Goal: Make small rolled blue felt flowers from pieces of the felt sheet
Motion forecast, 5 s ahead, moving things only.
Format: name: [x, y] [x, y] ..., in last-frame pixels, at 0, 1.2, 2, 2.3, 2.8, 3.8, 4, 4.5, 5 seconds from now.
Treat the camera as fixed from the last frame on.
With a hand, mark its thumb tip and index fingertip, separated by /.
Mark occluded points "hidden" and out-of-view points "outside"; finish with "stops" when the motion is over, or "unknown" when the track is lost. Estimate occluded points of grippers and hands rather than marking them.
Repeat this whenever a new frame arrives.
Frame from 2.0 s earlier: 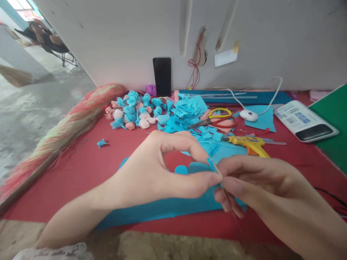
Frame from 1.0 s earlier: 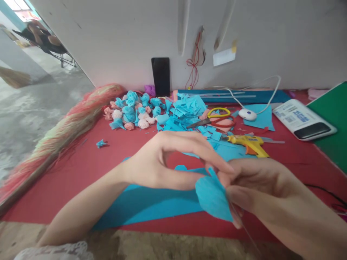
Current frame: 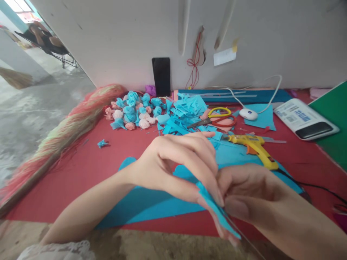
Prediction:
small blue felt petal roll: [218, 210] [223, 186] [217, 188] [218, 188] [218, 177] [218, 164] [217, 165] [213, 174] [218, 174]
left hand: [221, 202]/[200, 203] [225, 202]/[206, 191] [222, 198]/[209, 196] [222, 197]/[210, 193] [227, 185]/[210, 184] [228, 171]/[222, 178] [225, 170]/[221, 180] [234, 191]/[216, 191] [226, 190]/[213, 188]
right hand: [214, 219]/[216, 215] [211, 185]/[217, 192] [210, 187]/[213, 202] [210, 187]/[215, 200] [215, 180]/[218, 191] [210, 177]/[212, 170] [212, 176]/[213, 173] [209, 182]/[206, 195] [216, 188]/[219, 203]

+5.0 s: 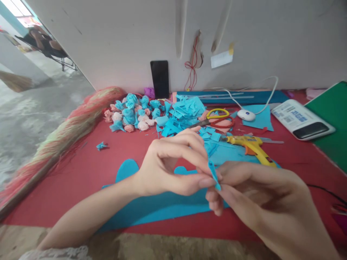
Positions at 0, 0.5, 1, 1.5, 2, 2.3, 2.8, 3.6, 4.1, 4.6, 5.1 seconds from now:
small blue felt petal roll: [214, 176] [217, 170] [227, 187] [232, 176] [233, 153] [235, 150] [234, 151] [233, 154] [234, 155] stops
thin wire stem: hidden hidden [214, 234] [202, 226] [183, 196] hidden hidden hidden hidden hidden hidden
left hand: [222, 191]/[209, 190] [223, 182]/[215, 186] [226, 204]/[222, 200] [229, 184]/[232, 189] [222, 174]/[234, 163] [218, 173]/[236, 157] [216, 166]/[235, 155] [215, 166]/[236, 160] [219, 169]/[237, 161] stops
right hand: [212, 190]/[215, 204] [214, 186]/[219, 198] [218, 185]/[214, 183] [217, 176]/[225, 180] [224, 153]/[229, 159] [229, 151]/[231, 157] [229, 151]/[230, 156] [226, 156]/[231, 157] [224, 158]/[227, 157] [226, 161]/[231, 162] [225, 157]/[230, 157]

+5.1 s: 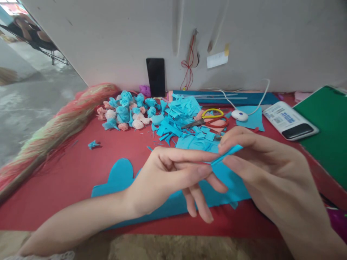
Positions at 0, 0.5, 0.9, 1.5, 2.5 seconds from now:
small blue felt petal roll: [227, 155] [216, 144] [216, 143] [208, 136] hidden
yellow hot glue gun: [246, 146] [246, 146] [246, 146] [272, 131] [255, 137]
left hand: [209, 169]/[229, 158] [204, 160]/[217, 153] [205, 159]/[216, 151] [199, 147]/[207, 143] [223, 124]/[225, 126]
right hand: [218, 156]/[221, 156] [266, 134]/[263, 125] [249, 149]/[251, 148] [271, 144]/[276, 137] [259, 152]/[257, 140]

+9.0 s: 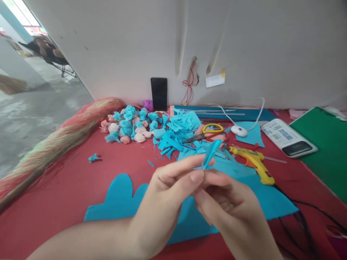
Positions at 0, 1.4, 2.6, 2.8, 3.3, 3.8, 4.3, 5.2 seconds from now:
small blue felt petal roll: [211, 153] [236, 169] [201, 161] [208, 172] [207, 189] [214, 199] [206, 185] [196, 167]
left hand: [205, 169]/[213, 164] [208, 183]/[236, 187] [207, 173]/[231, 188] [215, 183]/[232, 209] [215, 190]/[232, 192] [213, 195]/[219, 190] [204, 176]/[207, 182] [202, 172]/[205, 170]
right hand: [187, 182]/[188, 193] [192, 192]/[210, 215] [203, 194]/[187, 199] [203, 187]/[193, 199] [193, 184]/[176, 188] [200, 183]/[183, 182] [194, 170]/[182, 174] [197, 176]/[196, 192]

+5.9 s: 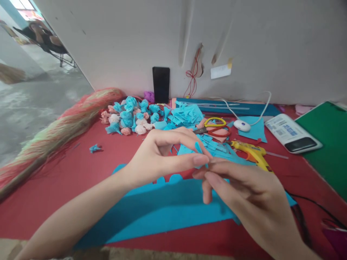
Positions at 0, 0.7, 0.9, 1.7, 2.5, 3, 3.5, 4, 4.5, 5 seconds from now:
small blue felt petal roll: [200, 150] [204, 154] [202, 152] [211, 154] [217, 178] [209, 175] [193, 196] [184, 208] [177, 216] [177, 216]
left hand: [210, 163]/[213, 165] [212, 168]/[217, 167] [212, 160]/[219, 161] [213, 162]/[217, 156] [210, 167]/[216, 173] [219, 180]/[219, 171] [217, 179]/[218, 181] [165, 177]/[171, 176] [159, 182]/[164, 177] [159, 182]/[162, 185]
right hand: [205, 170]/[203, 193] [204, 166]/[204, 196] [203, 165]/[201, 194] [202, 163]/[193, 185] [197, 161]/[192, 175] [196, 162]/[187, 173] [196, 163]/[185, 175] [188, 175]/[186, 186] [185, 206]/[182, 215] [185, 208]/[183, 217]

